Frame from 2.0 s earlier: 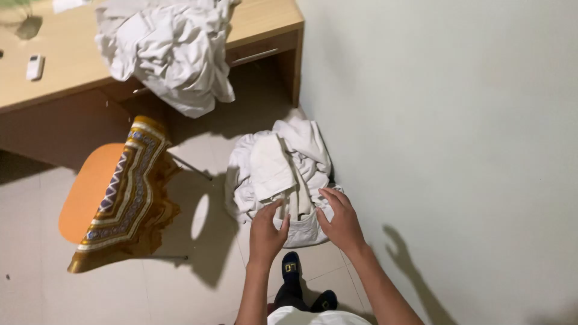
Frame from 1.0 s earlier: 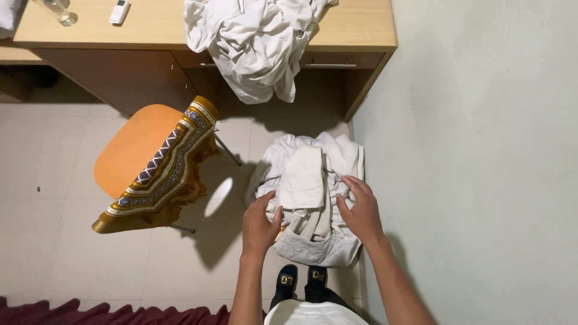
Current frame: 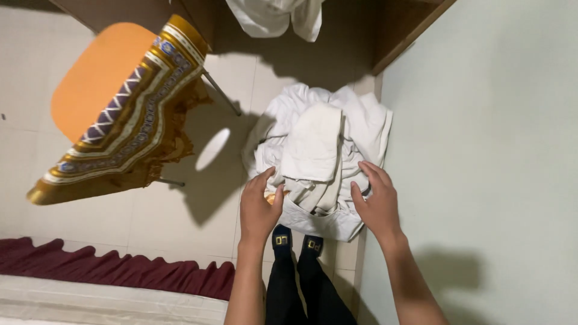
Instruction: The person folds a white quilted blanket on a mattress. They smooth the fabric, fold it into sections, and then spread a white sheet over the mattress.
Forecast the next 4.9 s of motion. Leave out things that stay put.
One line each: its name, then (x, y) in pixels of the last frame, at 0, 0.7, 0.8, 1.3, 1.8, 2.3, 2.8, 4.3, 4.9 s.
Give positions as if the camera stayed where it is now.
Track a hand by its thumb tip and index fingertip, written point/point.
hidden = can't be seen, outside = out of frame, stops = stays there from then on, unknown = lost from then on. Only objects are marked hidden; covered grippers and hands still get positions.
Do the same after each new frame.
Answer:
white quilted blanket: (313, 158) (313, 158) (313, 158) (313, 158) (313, 158) (317, 165) (315, 172) (293, 266) (273, 314)
left hand: (281, 187)/(273, 168) (296, 177)/(293, 165) (300, 172)/(297, 161) (317, 175)/(305, 155) (305, 156)/(286, 143) (299, 163)/(295, 161) (295, 213)/(292, 214) (254, 216)/(246, 203) (188, 274)/(182, 261)
right hand: (353, 184)/(360, 163) (338, 171)/(342, 158) (335, 167)/(340, 154) (326, 157)/(339, 142) (330, 155)/(341, 143) (338, 160)/(340, 158) (327, 210)/(327, 204) (354, 198)/(346, 181) (291, 217)/(274, 204)

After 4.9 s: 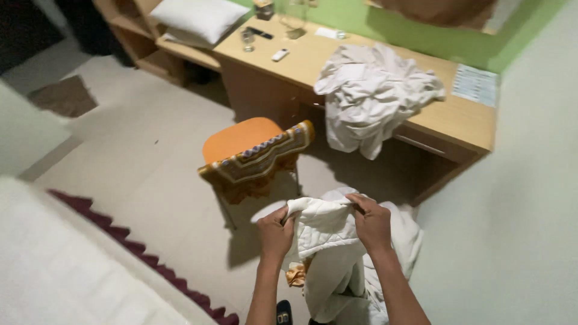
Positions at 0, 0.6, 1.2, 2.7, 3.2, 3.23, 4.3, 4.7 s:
white quilted blanket: (330, 253) (253, 295) outside outside outside outside outside outside
left hand: (293, 213)/(294, 205) (175, 311)/(170, 292) outside outside outside outside outside outside/(199, 313)
right hand: (354, 206)/(349, 194) (224, 254)/(210, 246) outside outside outside outside outside/(179, 321) (229, 308)/(221, 292)

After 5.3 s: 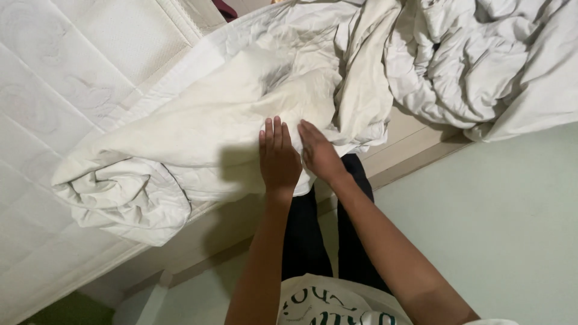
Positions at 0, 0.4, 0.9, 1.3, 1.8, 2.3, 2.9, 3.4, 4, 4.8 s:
white quilted blanket: (235, 117) (237, 116) (243, 118) (237, 115) (224, 127) (206, 133) (206, 135) (207, 134) (224, 138) (224, 138)
left hand: (288, 145)/(281, 123) (283, 148)/(284, 127) (282, 151)/(283, 136) (257, 163)/(255, 145) (210, 188)/(207, 172) (147, 232)/(141, 222) (120, 225)/(113, 217) (156, 206)/(137, 200) (207, 174)/(173, 170) (192, 183)/(153, 170)
right hand: (306, 148)/(300, 122) (305, 147)/(295, 126) (308, 143)/(292, 124) (284, 149)/(266, 132) (220, 171)/(199, 160) (155, 213)/(128, 207) (127, 209)/(106, 206) (153, 194)/(129, 187) (209, 159)/(194, 137) (228, 162)/(208, 136)

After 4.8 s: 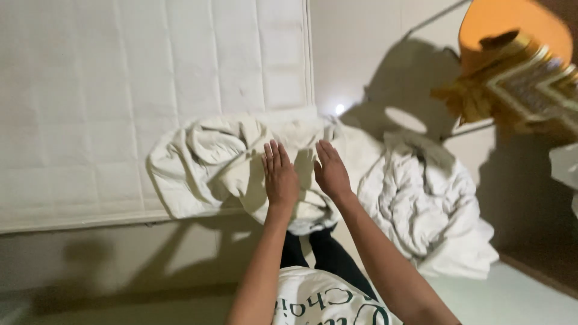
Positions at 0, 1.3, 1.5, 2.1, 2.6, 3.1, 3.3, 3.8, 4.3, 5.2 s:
left hand: (290, 162)/(278, 143) (289, 229)/(273, 207) (280, 232)/(266, 210) (269, 236)/(261, 214) (277, 247)/(272, 223) (258, 252)/(248, 230) (238, 252)/(225, 229) (169, 258)/(155, 233) (161, 257)/(145, 232) (206, 206)/(195, 186)
right hand: (317, 162)/(318, 143) (336, 222)/(336, 202) (326, 225)/(328, 205) (310, 244)/(314, 227) (323, 243)/(330, 226) (305, 247)/(308, 229) (286, 251)/(290, 231) (208, 264)/(208, 243) (191, 269)/(190, 247) (228, 203)/(229, 187)

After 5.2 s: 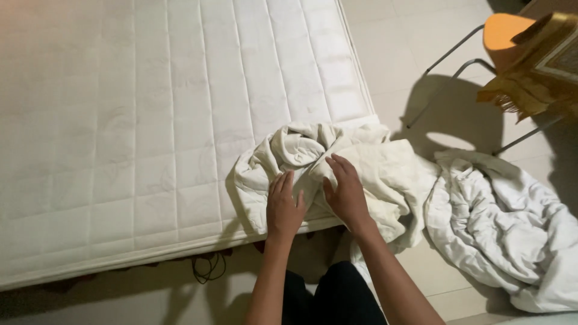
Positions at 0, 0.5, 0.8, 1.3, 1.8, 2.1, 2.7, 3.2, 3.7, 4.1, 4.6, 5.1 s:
white quilted blanket: (336, 176) (336, 176) (340, 170) (339, 167) (339, 146) (341, 145) (337, 153) (343, 159) (341, 155) (341, 164) (322, 162) (320, 162)
left hand: (301, 191)/(290, 170) (299, 197)/(291, 180) (299, 190)/(289, 176) (297, 191)/(288, 176) (289, 142)/(280, 135) (287, 135)/(269, 117) (278, 144)/(268, 128) (284, 160)/(277, 146) (288, 162)/(281, 163) (295, 169)/(286, 169) (381, 211)/(385, 190) (399, 205)/(392, 180)
right hand: (327, 180)/(329, 157) (314, 187)/(314, 169) (316, 185)/(315, 166) (315, 183)/(313, 169) (311, 130)/(319, 115) (308, 122)/(314, 110) (305, 136)/(310, 122) (313, 150)/(316, 137) (312, 148)/(313, 139) (333, 162)/(334, 153) (408, 200)/(418, 187) (418, 204)/(425, 191)

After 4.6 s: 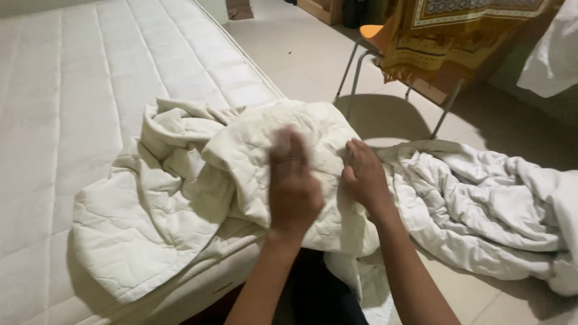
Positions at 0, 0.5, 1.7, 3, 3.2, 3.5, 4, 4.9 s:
white quilted blanket: (244, 185) (243, 188) (243, 187) (245, 184) (247, 184) (238, 188) (249, 189) (235, 196)
left hand: (309, 174)/(296, 134) (338, 176)/(316, 148) (301, 170)/(297, 155) (146, 190)/(144, 171) (150, 193)/(147, 165) (238, 152)/(224, 127) (296, 158)/(285, 135) (223, 156)/(228, 145)
right hand: (347, 166)/(349, 142) (363, 174)/(363, 151) (348, 162)/(347, 145) (200, 167)/(189, 146) (199, 160)/(192, 141) (250, 139)/(236, 126) (333, 158)/(336, 139) (292, 142)/(285, 127)

